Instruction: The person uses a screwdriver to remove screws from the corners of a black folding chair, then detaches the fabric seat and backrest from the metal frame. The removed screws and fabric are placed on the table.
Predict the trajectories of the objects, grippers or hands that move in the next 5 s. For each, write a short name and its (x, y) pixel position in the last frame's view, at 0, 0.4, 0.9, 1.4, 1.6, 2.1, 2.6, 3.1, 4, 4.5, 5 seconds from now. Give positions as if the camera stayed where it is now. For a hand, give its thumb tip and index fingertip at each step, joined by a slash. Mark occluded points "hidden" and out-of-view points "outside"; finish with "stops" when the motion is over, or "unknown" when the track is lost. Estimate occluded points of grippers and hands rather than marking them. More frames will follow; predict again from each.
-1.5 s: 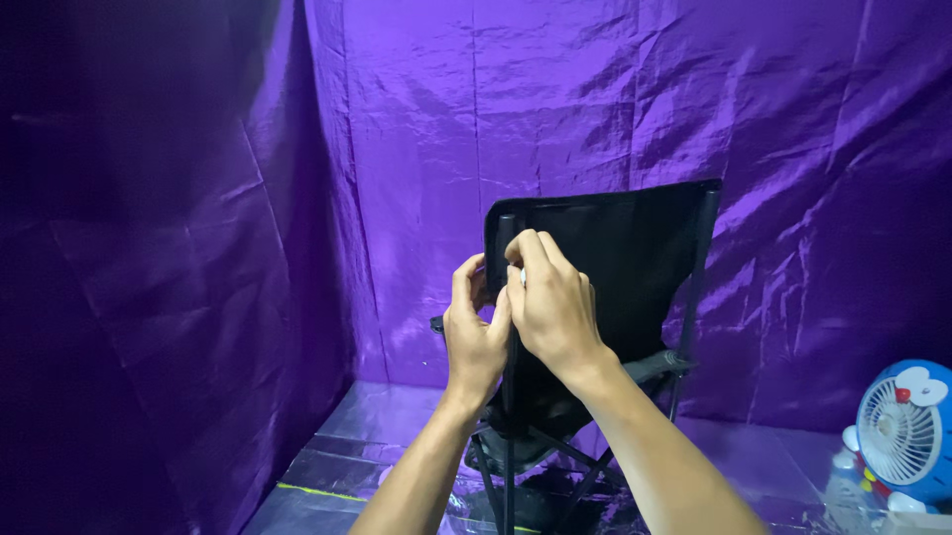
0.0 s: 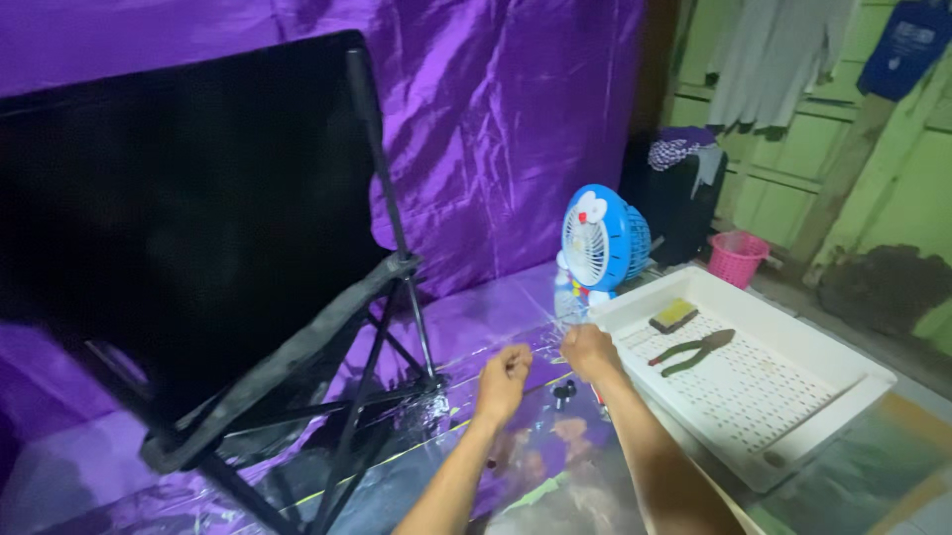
black folding chair frame: (283, 409) (283, 409) (283, 409) (398, 399) (398, 406) (397, 402) (387, 397) (372, 405) (366, 416) stops
black fabric chair seat and backrest: (193, 245) (193, 245) (193, 245) (269, 298) (249, 309) (260, 299) (257, 287) (277, 275) (254, 289) (256, 282) (258, 292)
screwdriver with American flag handle: (598, 395) (599, 391) (600, 386) (508, 376) (515, 386) (515, 422) (508, 409) (503, 424) (483, 479) stops
left hand: (527, 355)/(525, 345) (547, 379)/(547, 368) (484, 363)/(474, 338) (322, 423)/(241, 423) (309, 428)/(252, 420) (251, 382)/(231, 370) (244, 382)/(237, 368) (223, 373)/(220, 357) (131, 249)/(157, 268) (123, 242)/(151, 280) (120, 236)/(117, 245)
right hand: (567, 340)/(570, 348) (597, 363)/(603, 362) (553, 320)/(557, 320) (482, 314)/(485, 310) (494, 315)/(497, 320) (491, 334)/(494, 339) (482, 338)/(483, 336) (543, 360)/(557, 363) (470, 174)/(467, 191) (467, 156)/(466, 190) (458, 146)/(477, 140)

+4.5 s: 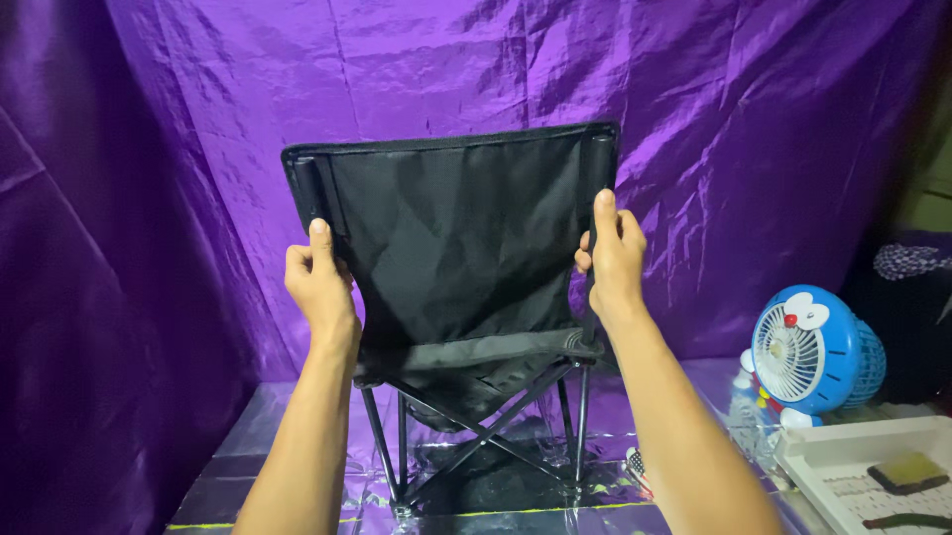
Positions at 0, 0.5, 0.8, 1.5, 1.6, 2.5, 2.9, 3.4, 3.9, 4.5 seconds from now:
black fabric chair seat and backrest: (464, 267) (467, 272) (472, 274) (472, 260) (471, 262) (475, 240) (473, 231) (471, 231) (467, 235) (474, 291)
left hand: (316, 225)/(324, 260) (320, 220)/(313, 227) (326, 214)/(317, 223) (324, 186)/(317, 206) (322, 185)/(316, 206) (321, 156)/(316, 172) (310, 142)/(308, 146) (302, 139)/(306, 145) (305, 154)/(300, 154) (340, 211)/(356, 214)
right hand: (607, 196)/(597, 227) (603, 186)/(618, 183) (607, 182)/(622, 183) (597, 182)/(614, 176) (597, 179)/(614, 176) (609, 134)/(622, 139) (611, 123)/(620, 127) (608, 94)/(612, 96) (606, 81)/(600, 92) (587, 175)/(584, 185)

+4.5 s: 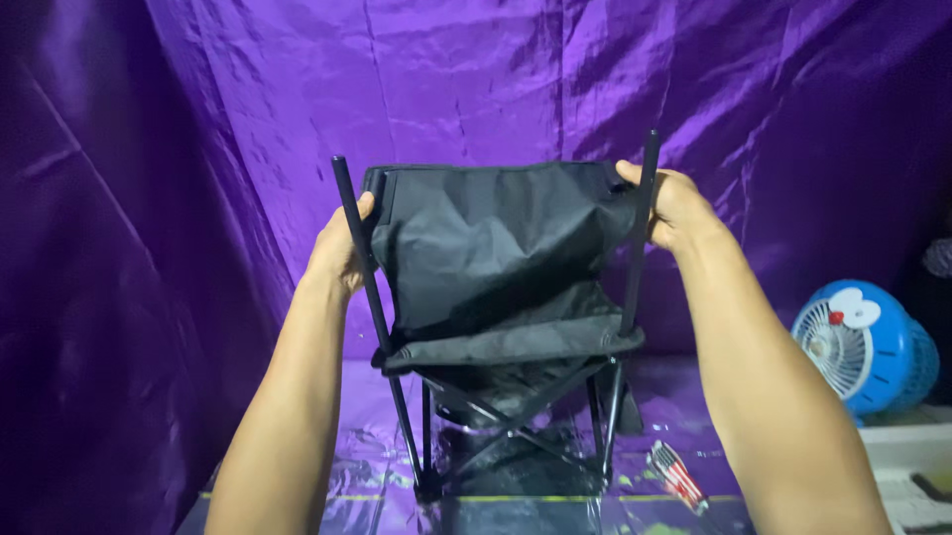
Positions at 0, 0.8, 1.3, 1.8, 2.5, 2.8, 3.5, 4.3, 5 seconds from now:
black fabric chair seat and backrest: (500, 282) (503, 300) (503, 341) (508, 350) (509, 348) (512, 342) (507, 316) (508, 257) (518, 262)
left hand: (367, 198)/(382, 201) (422, 299)/(419, 254) (424, 326)/(425, 311) (365, 347)/(384, 340) (403, 369)/(386, 340) (395, 359)/(381, 333) (375, 279)/(364, 257) (350, 198)/(341, 178) (334, 184)/(380, 187)
right hand: (622, 164)/(617, 174) (595, 257)/(594, 212) (575, 294)/(574, 313) (639, 305)/(614, 307) (612, 350)/(615, 313) (621, 336)/(620, 297) (635, 249)/(643, 212) (658, 151)/(657, 123) (650, 172)/(641, 152)

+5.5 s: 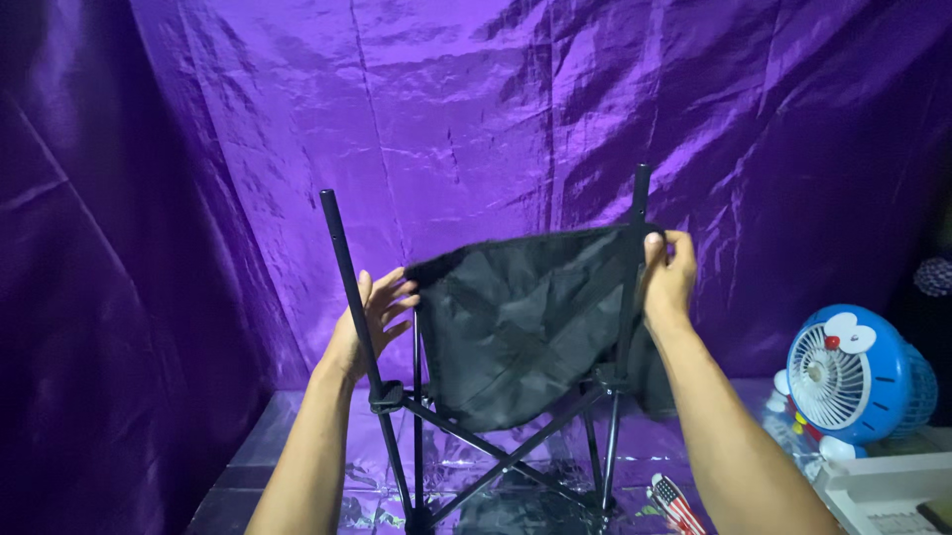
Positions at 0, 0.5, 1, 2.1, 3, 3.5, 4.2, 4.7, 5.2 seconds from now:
black fabric chair seat and backrest: (528, 320) (608, 264) (641, 379) (571, 482) outside outside outside outside outside
left hand: (362, 275)/(401, 274) (352, 356)/(342, 344) (580, 401)/(579, 363) (478, 408)/(487, 395) (423, 494)/(435, 499) outside outside outside outside
right hand: (654, 237)/(652, 242) (788, 218)/(785, 221) (683, 309)/(688, 302) (672, 399)/(717, 369) (619, 493)/(608, 487) outside outside/(668, 502) outside/(668, 493) outside/(665, 490)

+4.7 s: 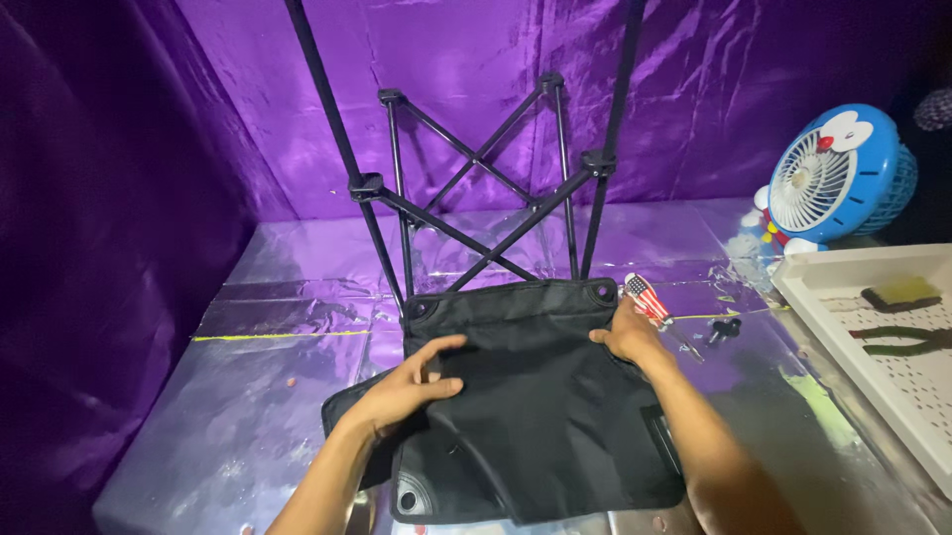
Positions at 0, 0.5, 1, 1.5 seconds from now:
left hand: (462, 389)/(463, 337) (427, 408)/(424, 357) (429, 398)/(394, 355) (433, 401)/(408, 350)
right hand: (593, 336)/(632, 298) (596, 332)/(629, 293) (507, 325)/(502, 286) (514, 338)/(518, 317)

